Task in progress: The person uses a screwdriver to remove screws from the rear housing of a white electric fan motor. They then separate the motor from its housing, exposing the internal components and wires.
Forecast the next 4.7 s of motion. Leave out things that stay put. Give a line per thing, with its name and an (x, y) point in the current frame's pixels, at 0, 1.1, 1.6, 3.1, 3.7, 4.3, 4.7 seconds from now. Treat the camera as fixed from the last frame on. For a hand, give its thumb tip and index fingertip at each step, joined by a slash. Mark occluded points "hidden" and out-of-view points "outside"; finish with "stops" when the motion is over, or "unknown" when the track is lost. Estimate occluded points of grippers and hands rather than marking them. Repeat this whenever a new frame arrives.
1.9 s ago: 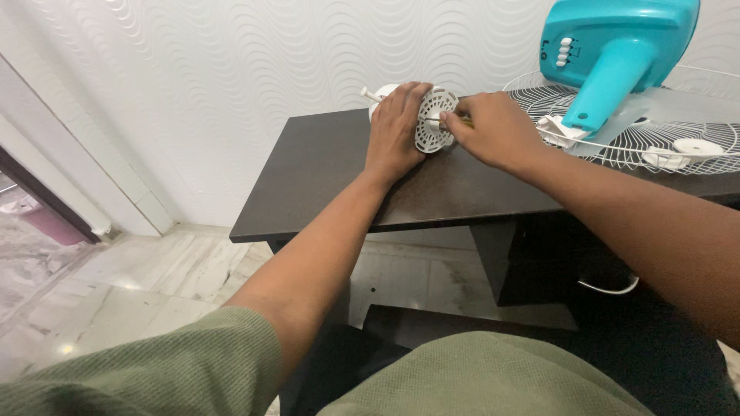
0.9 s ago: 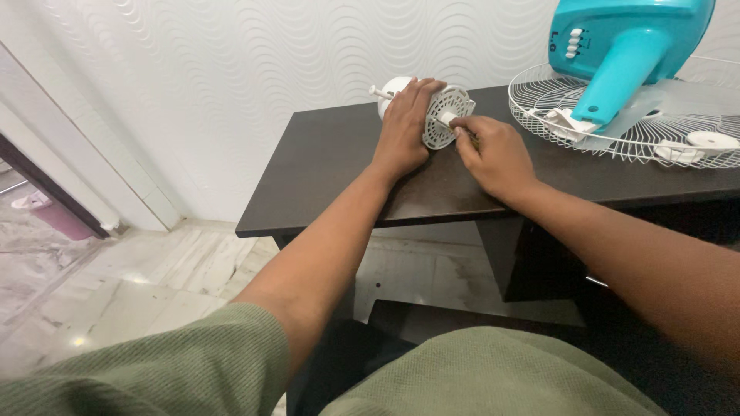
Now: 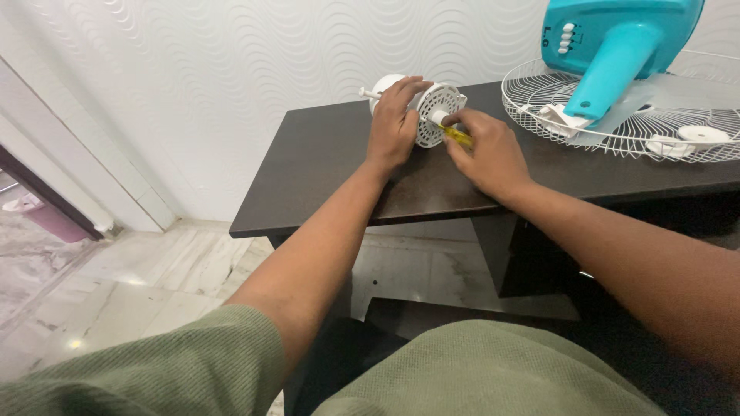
yellow-handled screwdriver: (453, 133) (454, 133) (461, 137) (464, 133) (480, 126) (455, 128) (452, 132)
left hand: (411, 112)/(426, 85) (411, 103)/(426, 84) (412, 103)/(425, 85) (405, 106)/(417, 86) (417, 108)/(420, 83) (406, 104)/(409, 85) (420, 98)/(409, 88)
right hand: (443, 136)/(447, 123) (444, 139)/(463, 128) (445, 130)/(460, 133) (451, 131)/(450, 121) (477, 121)/(475, 118) (462, 134)/(462, 126) (458, 136)/(458, 130)

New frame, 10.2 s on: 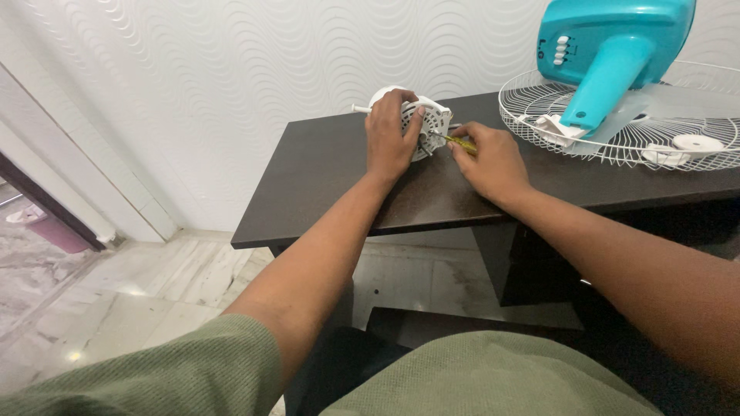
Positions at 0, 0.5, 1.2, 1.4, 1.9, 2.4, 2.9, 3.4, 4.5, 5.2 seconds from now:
yellow-handled screwdriver: (459, 142) (456, 141) (456, 143) (460, 146) (458, 143) (463, 141) (465, 141) (465, 141) (470, 130) (459, 143)
left hand: (421, 109)/(412, 100) (422, 108)/(412, 99) (422, 109)/(412, 99) (422, 108)/(412, 99) (422, 108)/(412, 93) (418, 105)/(410, 93) (417, 103)/(401, 106) (422, 103)/(396, 112) (388, 93)/(385, 121) (420, 106)/(404, 122)
right hand: (452, 144)/(456, 134) (454, 137)/(468, 152) (450, 146)/(453, 135) (447, 143)/(456, 140) (451, 148)/(447, 137) (451, 141)/(456, 132) (452, 139)/(460, 134) (458, 143)/(462, 134) (459, 130)/(459, 117) (450, 144)/(449, 135)

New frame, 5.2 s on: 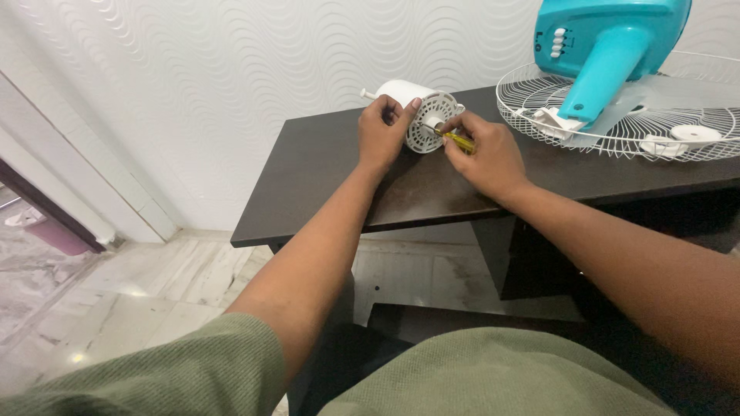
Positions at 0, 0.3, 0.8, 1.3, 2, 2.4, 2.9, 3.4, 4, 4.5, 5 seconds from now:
yellow-handled screwdriver: (456, 139) (455, 138) (455, 139) (457, 135) (444, 125) (441, 128) (439, 122) (441, 126) (435, 128) (498, 100) (489, 104)
left hand: (417, 102)/(401, 119) (417, 102)/(401, 119) (418, 103)/(400, 120) (418, 103)/(402, 120) (426, 108)/(410, 126) (426, 108)/(411, 125) (429, 109)/(412, 127) (428, 109)/(410, 127) (428, 109)/(411, 127) (415, 109)/(399, 113) (405, 111)/(413, 91)
right hand: (447, 140)/(446, 131) (445, 140)/(445, 130) (445, 141)/(444, 132) (452, 137)/(449, 120) (436, 138)/(438, 122) (433, 138)/(438, 127) (435, 135)/(445, 127) (434, 133)/(439, 125) (431, 141)/(445, 132) (481, 118)/(490, 113) (481, 123)/(483, 114)

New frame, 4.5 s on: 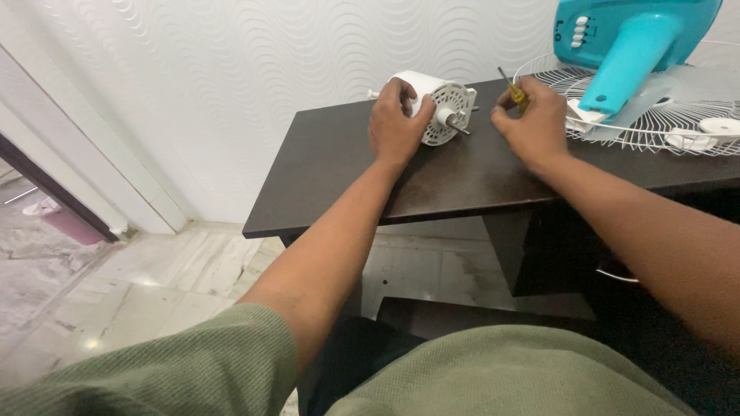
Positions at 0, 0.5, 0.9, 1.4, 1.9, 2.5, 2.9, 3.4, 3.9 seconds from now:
yellow-handled screwdriver: (515, 90) (505, 95) (501, 104) (494, 131) (489, 95) (471, 127) (466, 127) (465, 126) (474, 129)
left hand: (428, 99)/(412, 103) (418, 102)/(427, 81) (417, 101)/(426, 82) (421, 105)/(428, 80) (418, 107)/(426, 80) (433, 110)/(422, 76) (460, 148)/(437, 73) (441, 133)/(436, 74) (438, 128)/(437, 99)
right hand: (497, 108)/(506, 104) (497, 114)/(499, 105) (497, 122)/(510, 96) (521, 125)/(501, 121) (476, 106)/(486, 104) (466, 127)/(472, 126) stops

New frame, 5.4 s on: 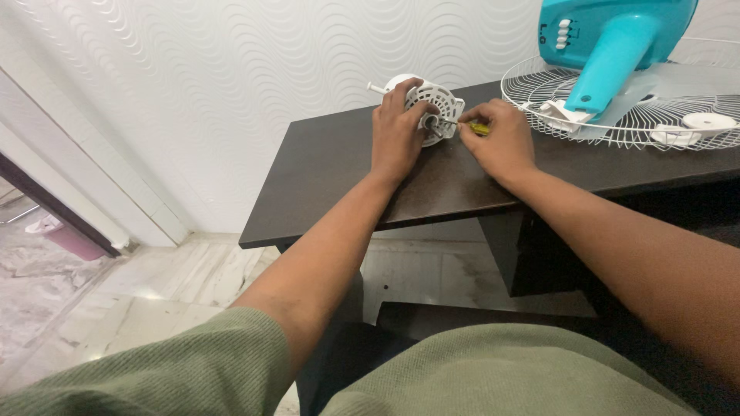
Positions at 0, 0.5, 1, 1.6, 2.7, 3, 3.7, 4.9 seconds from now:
left hand: (427, 131)/(435, 114) (425, 131)/(434, 112) (428, 129)/(434, 111) (428, 130)/(435, 113) (427, 134)/(437, 118) (428, 133)/(437, 119) (439, 136)/(421, 79) (426, 107)/(412, 85)

